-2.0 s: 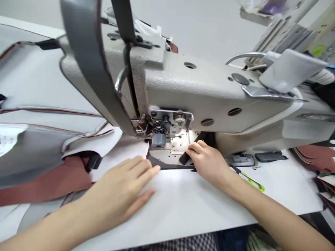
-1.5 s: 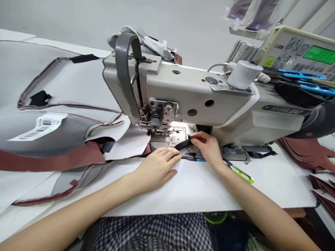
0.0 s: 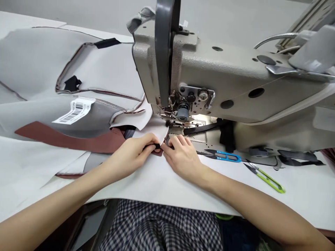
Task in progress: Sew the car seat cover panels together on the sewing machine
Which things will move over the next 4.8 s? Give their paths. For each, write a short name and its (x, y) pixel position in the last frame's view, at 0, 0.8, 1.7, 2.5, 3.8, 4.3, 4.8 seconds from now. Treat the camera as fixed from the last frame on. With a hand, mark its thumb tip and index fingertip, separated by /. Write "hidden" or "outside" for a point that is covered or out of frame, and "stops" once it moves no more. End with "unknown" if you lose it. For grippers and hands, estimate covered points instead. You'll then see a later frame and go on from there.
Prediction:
grey and maroon car seat cover: (68, 108) (90, 107) (85, 88) (75, 90) (80, 92) outside hidden
short black elastic strap: (157, 146) (163, 135) hidden hidden hidden hidden hidden
left hand: (157, 144)/(159, 145) (162, 133)/(162, 130) (155, 133)/(163, 134) (156, 132)/(159, 137) (105, 72)/(95, 68) (51, 126)/(53, 124) unknown
right hand: (164, 149)/(162, 147) (167, 154)/(161, 151) (169, 143)/(162, 139) (172, 137)/(161, 134) (174, 138)/(163, 136) (150, 160)/(142, 154) (137, 157)/(151, 167)

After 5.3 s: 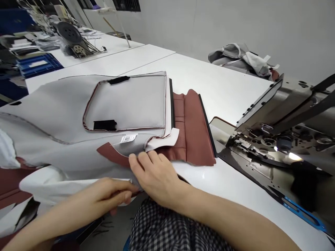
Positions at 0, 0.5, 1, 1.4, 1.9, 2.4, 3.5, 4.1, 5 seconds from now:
grey and maroon car seat cover: (97, 136) (114, 137) (145, 120) (166, 117) (172, 117) (174, 120) (180, 123) (180, 125) (186, 128)
left hand: (130, 192)/(131, 199) (168, 133)/(171, 119) (224, 147)/(219, 149) (225, 140)/(222, 139) (228, 138)/(222, 139) (227, 137)/(222, 137) (224, 149)/(224, 147) (222, 145)/(224, 149) (224, 142)/(226, 148)
right hand: (148, 172)/(139, 162) (155, 164)/(157, 166) (175, 158)/(174, 147) (207, 154)/(203, 154) (220, 152)/(217, 144) (227, 149)/(222, 152) (229, 151)/(226, 154) (228, 158)/(222, 153) (230, 153)/(223, 154)

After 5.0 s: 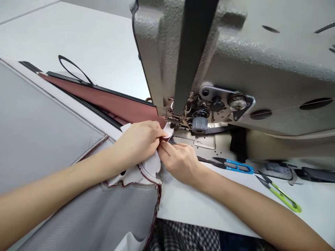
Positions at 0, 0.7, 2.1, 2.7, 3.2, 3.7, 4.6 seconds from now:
grey and maroon car seat cover: (63, 153) (56, 153) (62, 151) (59, 147) (68, 145) (69, 142) (50, 151)
left hand: (157, 138)/(164, 142) (158, 135)/(167, 133) (180, 174)/(174, 173) (159, 148)/(164, 141) (156, 144)/(165, 143) (161, 137)/(164, 141) unknown
right hand: (166, 150)/(162, 152) (166, 142)/(165, 145) (176, 152)/(174, 155) (174, 162)/(162, 154) (174, 157)/(164, 151) (174, 149)/(168, 147) (179, 156)/(173, 163)

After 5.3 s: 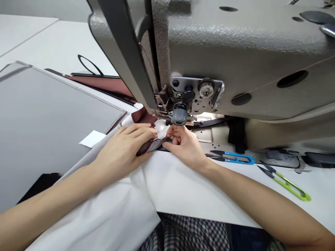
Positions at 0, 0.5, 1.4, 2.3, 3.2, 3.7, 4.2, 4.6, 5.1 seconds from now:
grey and maroon car seat cover: (68, 146) (69, 145) (66, 130) (67, 138) (64, 149) (41, 117) (65, 123) (65, 123) (65, 125)
left hand: (153, 149)/(155, 139) (156, 147)/(158, 142) (154, 144)/(159, 140) (162, 126)/(157, 133) unknown
right hand: (167, 144)/(170, 135) (168, 141)/(173, 137) (174, 146)/(167, 150) (178, 139)/(175, 144) (178, 139)/(173, 134) (179, 137)/(172, 132) (180, 133)/(173, 129) (175, 136)/(166, 131) (176, 137)/(167, 138)

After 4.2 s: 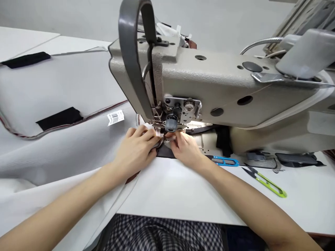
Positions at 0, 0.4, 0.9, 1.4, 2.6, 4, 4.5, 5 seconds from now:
grey and maroon car seat cover: (68, 132) (68, 132) (66, 135) (68, 131) (64, 133) (56, 136) (52, 134) outside
left hand: (154, 145)/(159, 140) (153, 143)/(157, 140) (150, 143)/(159, 139) (154, 138)/(157, 136) (145, 138)/(154, 142) (145, 133)/(154, 138) (154, 135)/(156, 135) (58, 145)/(67, 147)
right hand: (173, 141)/(167, 136) (169, 143)/(160, 139) (170, 144)/(161, 145) (161, 156)/(154, 152) (167, 145)/(160, 138) (167, 147)/(161, 142) (166, 147)/(160, 146) (160, 155)/(153, 152)

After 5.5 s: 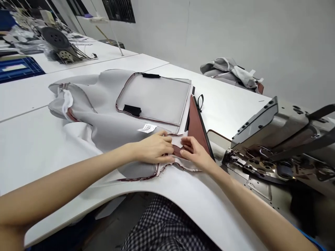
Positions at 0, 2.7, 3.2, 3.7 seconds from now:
grey and maroon car seat cover: (128, 122) hidden (88, 139) (109, 142)
right hand: (181, 151)/(182, 140) outside/(20, 111) (198, 158)/(195, 170) (149, 141)/(156, 126)

